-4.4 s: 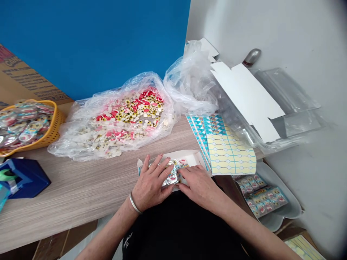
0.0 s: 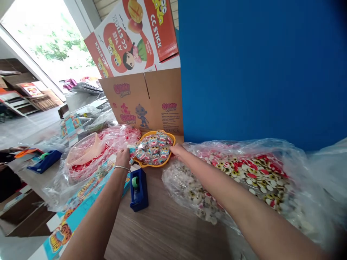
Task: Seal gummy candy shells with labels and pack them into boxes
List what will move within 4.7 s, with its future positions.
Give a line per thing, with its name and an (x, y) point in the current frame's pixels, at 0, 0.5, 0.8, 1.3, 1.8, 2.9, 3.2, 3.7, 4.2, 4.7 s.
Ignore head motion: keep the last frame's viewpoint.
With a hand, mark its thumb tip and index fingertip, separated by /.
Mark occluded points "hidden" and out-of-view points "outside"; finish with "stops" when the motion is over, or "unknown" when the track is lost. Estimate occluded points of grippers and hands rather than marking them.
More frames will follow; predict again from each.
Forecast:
orange basket of gummy packs: (154, 149) (151, 145) (185, 154) outside outside outside stops
clear gummy candy shell with blue label: hidden (127, 149) (166, 173) outside outside outside hidden hidden hidden hidden
right hand: (166, 147)/(167, 149) (169, 143)/(168, 145) (219, 153)/(218, 156) unknown

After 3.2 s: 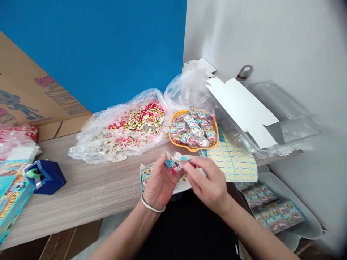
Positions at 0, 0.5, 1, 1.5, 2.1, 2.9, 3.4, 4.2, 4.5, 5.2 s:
clear gummy candy shell with blue label: (170, 164) (163, 172) (167, 172) (157, 166) (150, 165) (178, 167) (184, 168) (183, 174) (184, 174) (181, 175)
clear gummy candy shell with blue label: (182, 160) (176, 178) (178, 165) (190, 162) (183, 172) hidden hidden hidden hidden hidden
left hand: (167, 153)/(171, 154) (160, 165)/(168, 168) (166, 161)/(170, 163) (157, 158)/(160, 160) (146, 159)/(152, 158) (174, 160)/(174, 158) (177, 162)/(180, 160) (178, 192)/(183, 180) (182, 192)/(185, 171) (180, 187)/(180, 166)
right hand: (190, 173)/(180, 165) (177, 180)/(178, 171) (182, 179)/(178, 168) (191, 163)/(189, 156) (186, 168)/(187, 165) (180, 166)/(178, 166) (188, 159)/(187, 159) (187, 165)/(186, 165) (188, 176)/(186, 171) (186, 175)/(185, 170)

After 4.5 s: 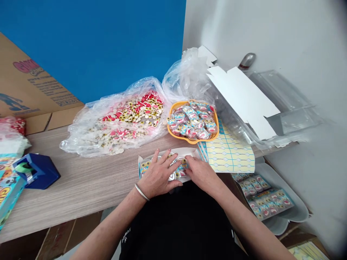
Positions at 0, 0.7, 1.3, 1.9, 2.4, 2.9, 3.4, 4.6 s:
clear gummy candy shell with blue label: hidden hidden hidden hidden hidden hidden (196, 133) (195, 154)
left hand: (181, 184)/(184, 163) (179, 179)/(179, 159) (177, 177)/(177, 156) (177, 176)/(184, 164) (174, 174)/(182, 165) (172, 173)/(181, 165) (177, 175)/(184, 164) (176, 175)/(181, 158)
right hand: (187, 168)/(185, 163) (185, 168)/(183, 163) (183, 174)/(178, 170) (187, 167)/(184, 166) (184, 176)/(183, 173) (183, 181)/(182, 182) (198, 137)/(196, 140) (201, 158)/(195, 152)

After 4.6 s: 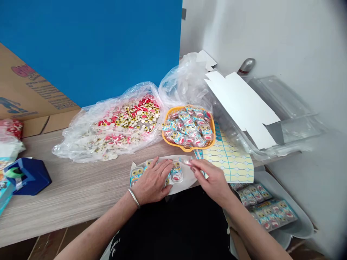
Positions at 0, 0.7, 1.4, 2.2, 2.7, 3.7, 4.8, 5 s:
clear gummy candy shell with blue label: (189, 163) (177, 169) (178, 170) (179, 169) (176, 171) hidden hidden hidden
clear gummy candy shell with blue label: hidden hidden hidden hidden (174, 135) (177, 169) (185, 165) (185, 165)
right hand: (194, 169)/(188, 162) (178, 179)/(182, 175) (177, 182)/(179, 179) (179, 180)/(182, 178) (176, 139)/(177, 133) (180, 165)/(179, 163) (189, 161)/(188, 157) (189, 162)/(188, 157)

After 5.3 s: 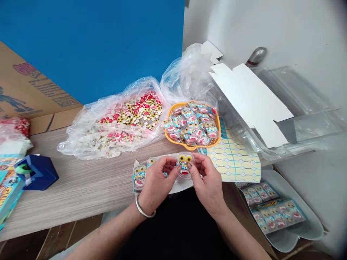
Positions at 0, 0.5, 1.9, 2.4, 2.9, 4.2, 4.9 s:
clear gummy candy shell with blue label: hidden hidden (169, 121) (181, 165) (178, 168) (186, 170) (187, 169)
left hand: (181, 167)/(177, 164) (183, 167)/(181, 154) (176, 181)/(179, 168) (171, 173)/(172, 163) (175, 182)/(179, 165) (180, 178)/(189, 164) (182, 178)/(192, 163)
right hand: (191, 164)/(191, 156) (191, 165)/(190, 156) (169, 124)/(172, 119) (187, 163)/(185, 160) (186, 167)/(185, 163) (222, 165)/(215, 160) (218, 165)/(213, 160)

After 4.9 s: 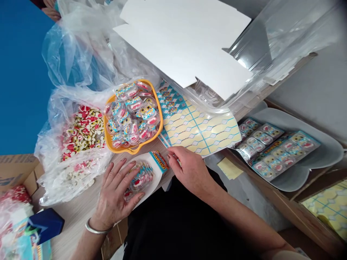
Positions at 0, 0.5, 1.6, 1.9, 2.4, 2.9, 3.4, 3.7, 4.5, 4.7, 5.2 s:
clear gummy candy shell with blue label: hidden hidden hidden hidden hidden hidden (108, 110) (87, 110) (73, 176) (65, 178) (85, 187)
left hand: (140, 189)/(140, 170) (135, 187)/(135, 171) (139, 191)/(136, 174) (137, 191)/(128, 171) (135, 193)/(128, 175) (100, 151)/(97, 140) (101, 115)/(106, 112) (83, 123)/(82, 114) (84, 187)/(68, 180) (48, 188)/(63, 165) (61, 182)/(76, 171)
right hand: (171, 157)/(167, 152) (169, 158)/(166, 157) (140, 171)/(141, 172) (141, 172)/(144, 170) (142, 176)/(144, 172) (106, 121)/(114, 118) (109, 115)/(112, 105) (80, 118)/(95, 105) (61, 175)/(75, 165) (60, 193)/(63, 170) (79, 180)/(82, 158)

